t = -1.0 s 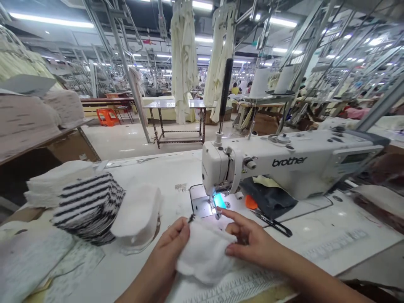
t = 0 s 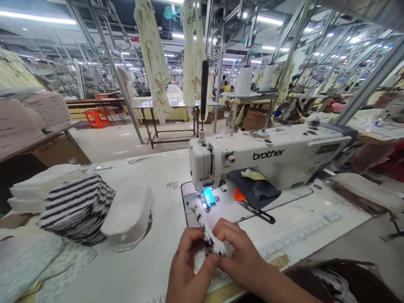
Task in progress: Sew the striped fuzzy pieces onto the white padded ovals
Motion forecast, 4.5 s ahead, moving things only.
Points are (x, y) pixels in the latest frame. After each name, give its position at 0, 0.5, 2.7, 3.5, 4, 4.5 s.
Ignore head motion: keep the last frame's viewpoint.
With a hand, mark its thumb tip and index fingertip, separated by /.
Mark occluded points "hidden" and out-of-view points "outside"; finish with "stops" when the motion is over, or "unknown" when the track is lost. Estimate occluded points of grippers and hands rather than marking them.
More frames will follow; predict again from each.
sewn striped and white fuzzy pad: (208, 234) (204, 238) (223, 271) (222, 280) (220, 286) (221, 275)
left hand: (213, 249)/(207, 238) (205, 243)/(208, 246) (204, 274)/(195, 248) unknown
right hand: (211, 251)/(221, 251) (216, 241)/(217, 252) (214, 244)/(207, 220) (223, 254)/(222, 262) (219, 274)/(214, 267) (225, 260)/(231, 267)

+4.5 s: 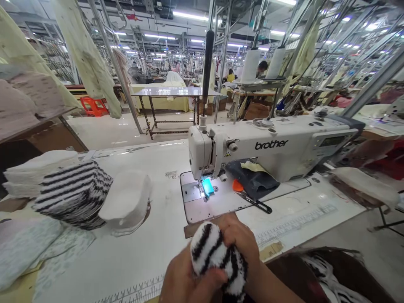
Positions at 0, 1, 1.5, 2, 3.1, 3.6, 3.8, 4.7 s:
sewn striped and white fuzzy pad: (218, 259) (212, 237) (223, 240) (220, 239) (231, 237) hidden hidden hidden
white padded oval: (124, 194) (124, 194) (124, 194) (124, 194) (124, 194) (124, 192) (119, 189) (196, 234)
left hand: (222, 262)/(216, 266) (196, 250)/(211, 226) (206, 237)/(211, 220) (214, 231)/(212, 233) (179, 241)/(189, 228) (115, 206)/(121, 210) (115, 196)/(122, 198) (59, 166)/(62, 168)
right hand: (223, 245)/(228, 252) (228, 260)/(217, 235) (232, 242)/(220, 233) (226, 231)/(226, 230) (241, 240)/(228, 241) unknown

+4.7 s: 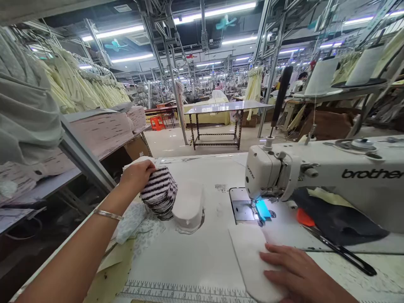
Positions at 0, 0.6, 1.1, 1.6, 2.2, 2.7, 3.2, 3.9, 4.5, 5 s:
white padded oval: (256, 259) (256, 262) (259, 263) (284, 279) (262, 274) hidden hidden hidden hidden hidden
black and white striped fuzzy piece: (156, 180) (155, 179) (154, 175) (195, 203) (252, 243) (254, 250) (254, 246) (254, 246) (254, 246) (256, 249)
left hand: (153, 169)/(153, 170) (157, 172)/(156, 165) (153, 166)/(156, 157) unknown
right hand: (276, 299)/(267, 277) (280, 298)/(269, 280) (288, 298)/(272, 280) outside/(274, 236) (279, 267)/(265, 259) (284, 267)/(282, 279) (288, 265)/(279, 268) (281, 264)/(273, 263) (284, 266)/(275, 260) (280, 262)/(273, 262)

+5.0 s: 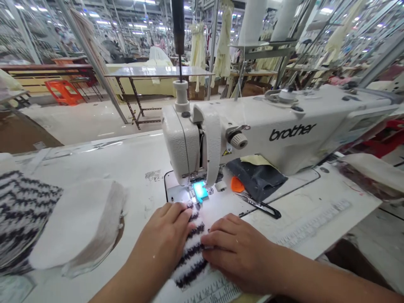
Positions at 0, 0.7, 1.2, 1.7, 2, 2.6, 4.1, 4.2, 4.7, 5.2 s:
black and white striped fuzzy piece: (189, 246) (186, 229) (182, 219) (181, 201) (181, 200) (175, 192) (177, 197) (179, 208) (174, 216) (183, 207)
left hand: (189, 219)/(195, 214) (190, 208)/(196, 200) (196, 230)/(202, 230) (192, 213)/(195, 214) (191, 210)/(194, 214) (189, 198)/(189, 203) (174, 193)/(176, 197) (172, 200)/(173, 202) (165, 208)/(162, 217) (191, 214)/(194, 209)
right hand: (212, 254)/(205, 257) (208, 240)/(198, 239) (209, 243)/(202, 241) (200, 221)/(196, 218) (199, 220)/(197, 216) (200, 210)/(196, 204) (202, 218)/(200, 213) (203, 219)/(201, 215) (199, 219)/(202, 217) (199, 219)/(201, 218)

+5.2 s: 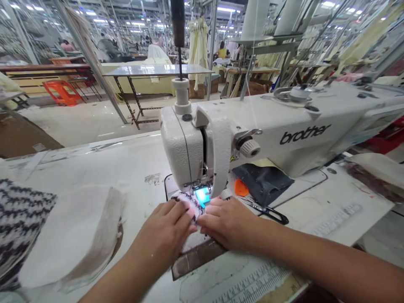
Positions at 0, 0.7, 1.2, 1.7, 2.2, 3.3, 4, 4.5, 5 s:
black and white striped fuzzy piece: (184, 215) (182, 228) (182, 228) (186, 226) (189, 220) (179, 200) (178, 191) (170, 182) (168, 182)
left hand: (193, 223)/(197, 216) (188, 219)/(198, 214) (190, 216)/(197, 213) (189, 217)/(198, 205) (191, 214)/(196, 203) (201, 222)/(204, 227) (194, 211)/(196, 213) (182, 191)/(179, 201) (183, 194)/(182, 198)
right hand: (202, 227)/(203, 226) (205, 219)/(203, 220) (205, 218)/(200, 219) (208, 214)/(203, 217) (208, 215)/(205, 219) (212, 233)/(215, 235) (204, 218)/(206, 222) (202, 216)/(200, 216) (203, 217)/(200, 218)

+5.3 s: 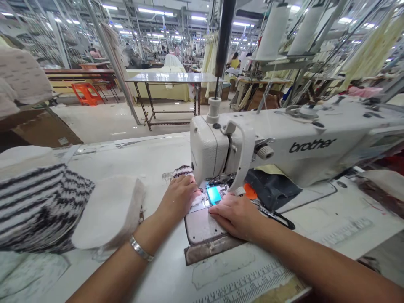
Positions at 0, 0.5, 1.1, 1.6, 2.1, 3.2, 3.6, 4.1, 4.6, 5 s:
white padded oval: hidden (196, 268) (194, 267) (194, 255) (198, 220) (193, 208) (194, 212) (193, 203) (190, 199) (188, 197)
left hand: (198, 194)/(199, 194) (176, 237)/(188, 229) (174, 242)/(174, 228) (180, 265)/(182, 244) (202, 229)/(210, 227) (199, 217)/(209, 217) (202, 220)/(209, 221) (199, 207)/(206, 206) (201, 207)/(205, 205) (205, 209)/(212, 207)
right hand: (213, 214)/(211, 216) (226, 273)/(216, 205) (243, 293)/(228, 210) (219, 239)/(213, 204) (218, 233)/(213, 230) (212, 219)/(210, 218) (210, 216)/(208, 213) (209, 211)/(207, 202) (210, 211)/(208, 208) (211, 210)/(208, 208)

